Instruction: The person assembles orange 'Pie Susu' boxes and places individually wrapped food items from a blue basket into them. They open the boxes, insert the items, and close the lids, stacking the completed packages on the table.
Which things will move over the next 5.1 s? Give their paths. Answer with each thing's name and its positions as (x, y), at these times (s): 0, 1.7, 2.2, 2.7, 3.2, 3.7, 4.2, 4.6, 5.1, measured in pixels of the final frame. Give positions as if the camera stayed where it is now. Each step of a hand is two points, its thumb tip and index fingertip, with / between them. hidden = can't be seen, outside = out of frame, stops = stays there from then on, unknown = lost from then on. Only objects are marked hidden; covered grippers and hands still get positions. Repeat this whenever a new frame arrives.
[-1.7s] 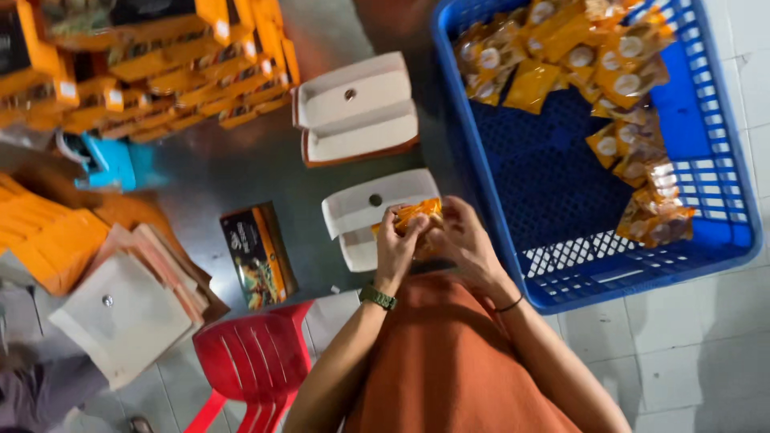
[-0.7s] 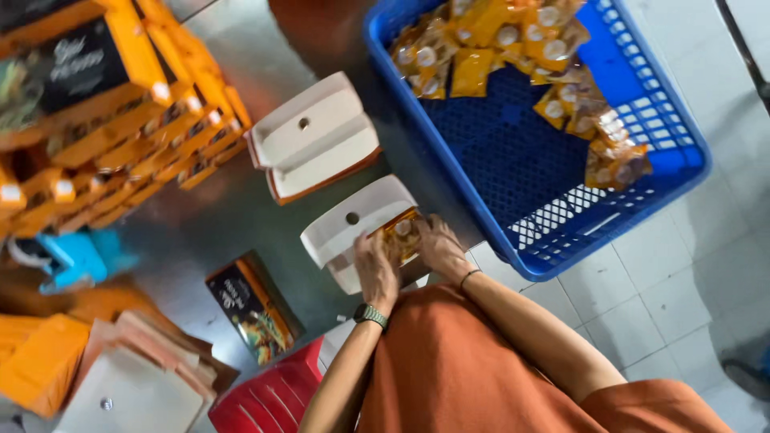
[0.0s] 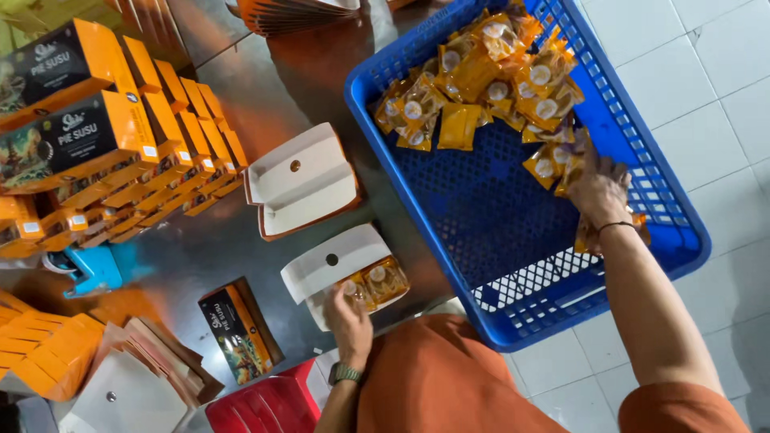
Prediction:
orange and black Pie Susu box: (345, 277) (296, 323) (296, 323) (296, 323) (296, 323) (296, 323) (296, 323) (296, 323) (317, 304)
bunch of orange wrapped pies: (575, 168) (350, 295) (350, 293) (322, 293) (320, 297) (323, 293) (323, 296) (350, 286) (351, 296)
left hand: (363, 307)/(348, 294) (322, 310)/(333, 290) (327, 316)/(324, 305) (297, 317)/(307, 307) (308, 309)/(308, 307) (308, 311)/(312, 304) (299, 336)/(300, 323) (339, 338)/(343, 332) (337, 318)/(333, 305)

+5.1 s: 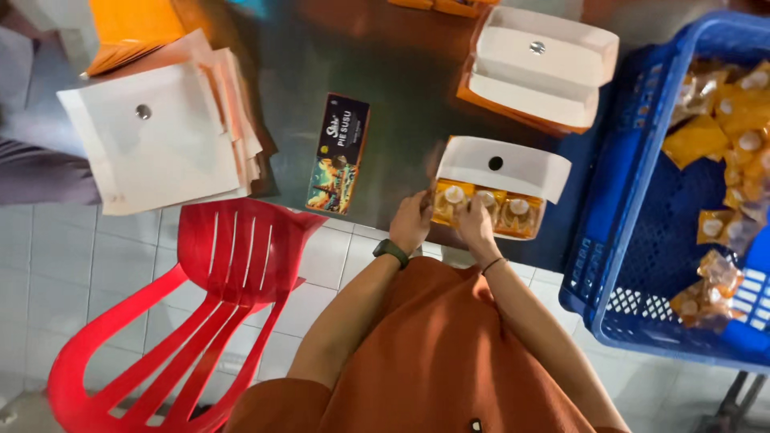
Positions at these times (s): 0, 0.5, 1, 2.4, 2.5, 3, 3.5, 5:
orange and black Pie Susu box: (497, 188) (498, 184) (503, 186) (486, 207) (486, 208) (413, 180) (366, 137) (367, 151)
orange and black Pie Susu box: (538, 67) (538, 67) (538, 67) (538, 67) (538, 67) (538, 67) (533, 70) (504, 189)
left hand: (434, 211)/(429, 196) (450, 211)/(459, 195) (458, 218)/(455, 190) (452, 222)/(469, 188) (457, 235)/(465, 185) (430, 208)/(401, 185) (388, 179)/(356, 142) (466, 213)/(468, 205)
right hand: (458, 208)/(465, 212) (473, 227)/(485, 212) (493, 227)/(499, 224) (480, 230)/(514, 191) (484, 228)/(512, 190) (497, 223)/(521, 190) (522, 134)/(536, 100) (710, 166)/(703, 159)

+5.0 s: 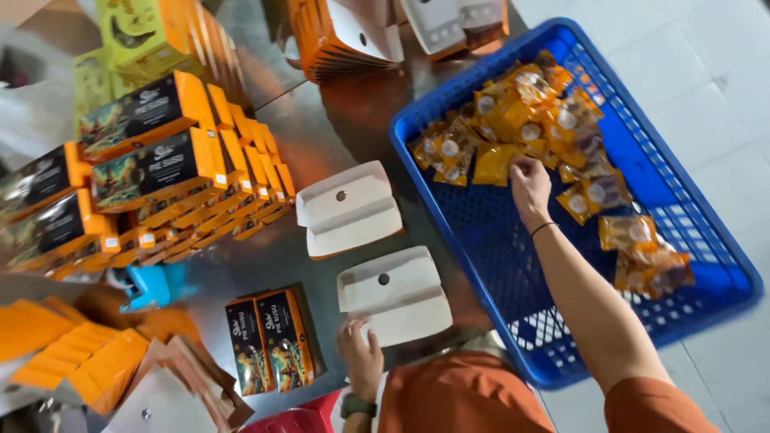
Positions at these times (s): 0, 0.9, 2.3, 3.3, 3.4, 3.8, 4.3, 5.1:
orange and black Pie Susu box: (392, 296) (397, 295) (368, 313) (400, 292) (398, 298) (398, 299) (391, 293) (391, 293)
bunch of orange wrapped pies: (431, 147) (439, 155) (432, 305) (401, 312) (402, 317) stops
bunch of orange wrapped pies: hidden hidden (524, 217) (524, 217) (524, 217) (533, 211) (549, 239) (491, 244)
left hand: (371, 338)/(371, 329) (395, 348)/(393, 338) (410, 315)/(418, 294) (387, 348)/(386, 332) (400, 346)/(383, 324) (423, 340)/(408, 312) (512, 190)/(492, 158) (470, 250)/(479, 237)
right hand: (511, 176)/(506, 172) (437, 178)/(447, 160) (457, 299)/(449, 298) (419, 327)/(419, 312) (421, 328)/(417, 315) (523, 242)/(531, 214) (526, 270)/(544, 240) (503, 248)/(501, 251)

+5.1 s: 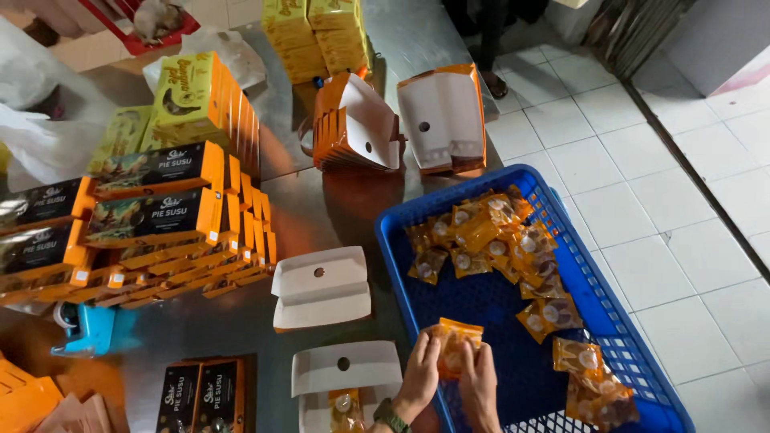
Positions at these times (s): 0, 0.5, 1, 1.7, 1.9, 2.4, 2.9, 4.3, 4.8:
bunch of orange wrapped pies: (345, 409) (345, 409) (345, 409) (345, 409) (345, 409) (345, 409) (345, 409) (345, 409) (327, 409)
bunch of orange wrapped pies: (456, 346) (372, 380) (355, 410) (350, 392) (348, 394) (353, 407) (356, 408) (385, 403) (366, 400)
left hand: (436, 349)/(446, 338) (356, 390)/(359, 368) (355, 418)/(340, 398) (274, 394)/(307, 380) (300, 404)/(324, 395) (333, 419)/(331, 398) (354, 415)/(345, 384) (308, 425)/(303, 404) (316, 428)/(308, 405)
right hand: (467, 352)/(465, 356) (385, 393)/(387, 378) (364, 430)/(376, 414) (407, 382)/(411, 378) (379, 394)/(391, 380) (381, 410)/(389, 403) (382, 405)/(385, 385) (383, 398)/(400, 391) (368, 411)/(378, 403)

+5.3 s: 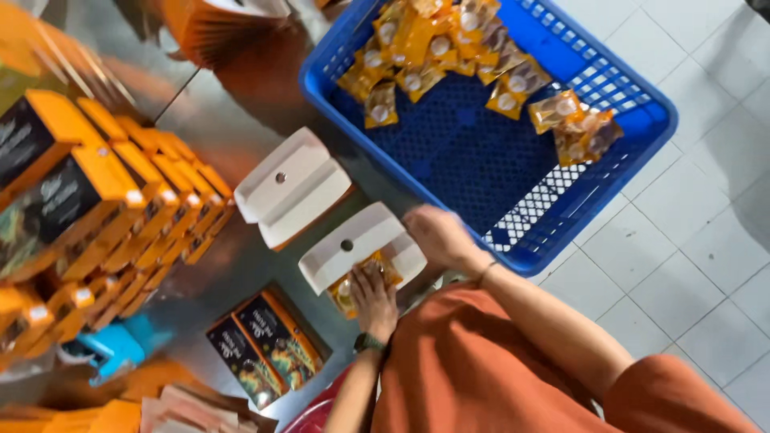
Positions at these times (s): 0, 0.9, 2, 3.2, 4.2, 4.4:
bunch of orange wrapped pies: (555, 111) (536, 160) (480, 189) (379, 258) (378, 264) (397, 248)
left hand: (395, 289)/(374, 268) (394, 123)/(352, 118) (395, 125)/(375, 116) (372, 274)/(367, 267) (369, 271)/(359, 259) (376, 279)/(345, 266)
right hand: (419, 233)/(413, 233) (539, 164)/(546, 160) (491, 184)/(484, 184) (384, 265)/(401, 263) (380, 267)/(395, 265) (399, 254)/(412, 245)

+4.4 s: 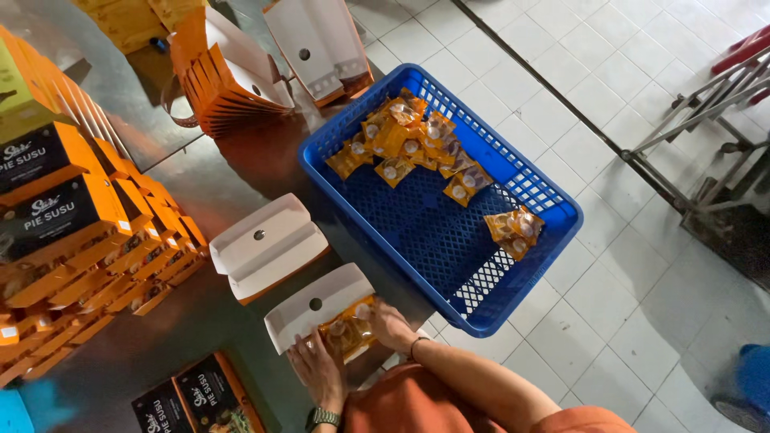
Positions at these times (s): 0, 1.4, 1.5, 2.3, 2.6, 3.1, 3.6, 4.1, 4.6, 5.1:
orange and black Pie Susu box: (327, 321) (323, 312) (323, 313) (337, 334) (336, 340) (321, 347) (223, 365) (159, 394) stops
orange and black Pie Susu box: (268, 248) (268, 248) (268, 248) (268, 248) (268, 248) (268, 248) (268, 248) (268, 248) (301, 308) (307, 305)
left hand: (339, 347)/(309, 332) (338, 354)/(311, 333) (337, 357)/(310, 335) (306, 358)/(289, 344) (357, 369)/(326, 332) (340, 368)/(323, 338) (257, 407)/(209, 416) (247, 411)/(206, 419) (249, 419)/(230, 430) (319, 351)/(323, 344)
right hand: (364, 323)/(376, 315) (368, 319)/(359, 306) (365, 317)/(361, 308) (373, 318)/(358, 294) (376, 331)/(348, 319) (362, 341)/(336, 337) (288, 372)/(256, 338) (233, 341)/(213, 319) (335, 336)/(330, 341) (314, 347)/(313, 335)

